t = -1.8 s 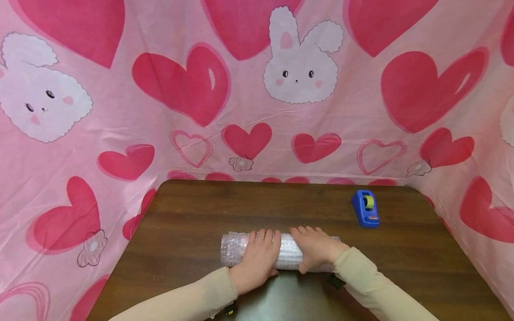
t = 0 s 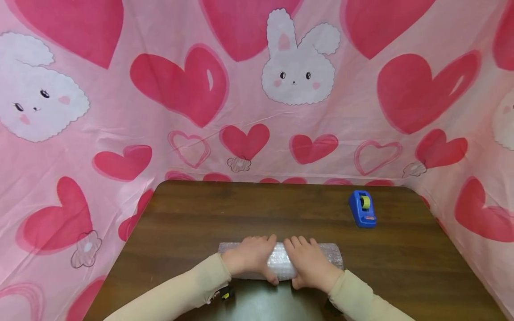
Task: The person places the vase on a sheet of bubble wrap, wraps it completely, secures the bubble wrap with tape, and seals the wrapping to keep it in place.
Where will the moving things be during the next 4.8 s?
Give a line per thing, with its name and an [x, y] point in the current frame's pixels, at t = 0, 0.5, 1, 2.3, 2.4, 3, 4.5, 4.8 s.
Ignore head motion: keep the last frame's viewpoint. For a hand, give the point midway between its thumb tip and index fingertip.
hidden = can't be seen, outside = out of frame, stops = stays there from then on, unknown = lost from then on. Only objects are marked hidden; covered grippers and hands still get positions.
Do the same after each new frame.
vase in bubble wrap: [280, 261] [279, 257] [280, 254] [281, 253] [281, 252] [280, 248] [282, 253] [282, 252]
left hand: [276, 266] [277, 262] [275, 259] [279, 250] [279, 250] [276, 251] [273, 255] [273, 255]
right hand: [290, 267] [290, 264] [289, 255] stops

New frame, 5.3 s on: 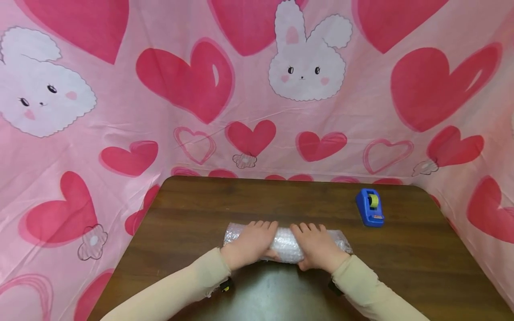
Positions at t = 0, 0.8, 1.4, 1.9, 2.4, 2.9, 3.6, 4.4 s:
right hand: [296, 251] [295, 244] [295, 243] [296, 245] [299, 252] [298, 250] [298, 247] [353, 203]

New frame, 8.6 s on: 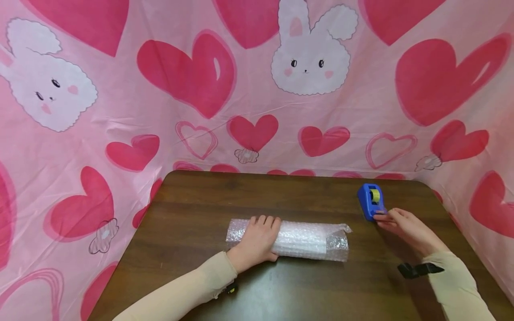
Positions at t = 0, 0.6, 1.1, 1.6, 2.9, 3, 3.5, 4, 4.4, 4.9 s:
strip of clear tape: hidden hidden hidden hidden hidden hidden [380, 214] [381, 225] [375, 215] [365, 207]
right hand: [388, 217] [387, 207] [391, 205] [389, 207] [387, 220] [386, 221] [384, 221] [382, 225] [381, 219] [371, 209]

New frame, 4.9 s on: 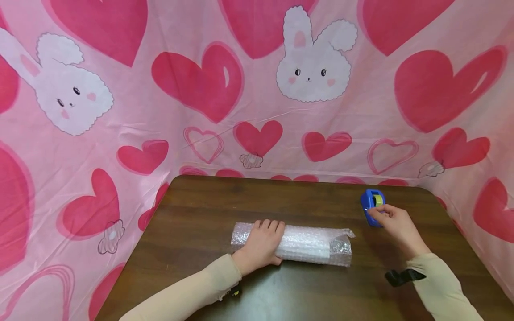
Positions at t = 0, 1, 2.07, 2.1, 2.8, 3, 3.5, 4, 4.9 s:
strip of clear tape: [367, 211] [319, 210] [293, 216] [292, 216] [289, 225] [289, 226] [294, 222] [292, 223] [293, 231]
right hand: [373, 213] [324, 208] [297, 215] [297, 214] [290, 231] [292, 230] [297, 219] [292, 220] [293, 239]

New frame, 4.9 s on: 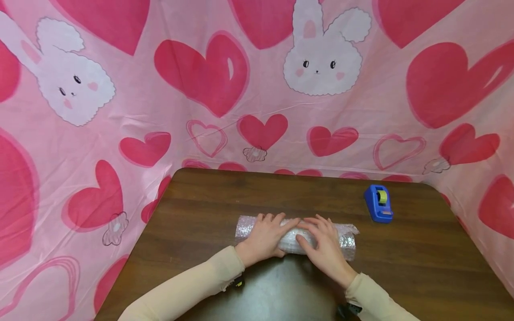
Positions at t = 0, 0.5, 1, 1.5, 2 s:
right hand: [298, 235] [301, 244] [300, 247] [302, 253] [305, 254]

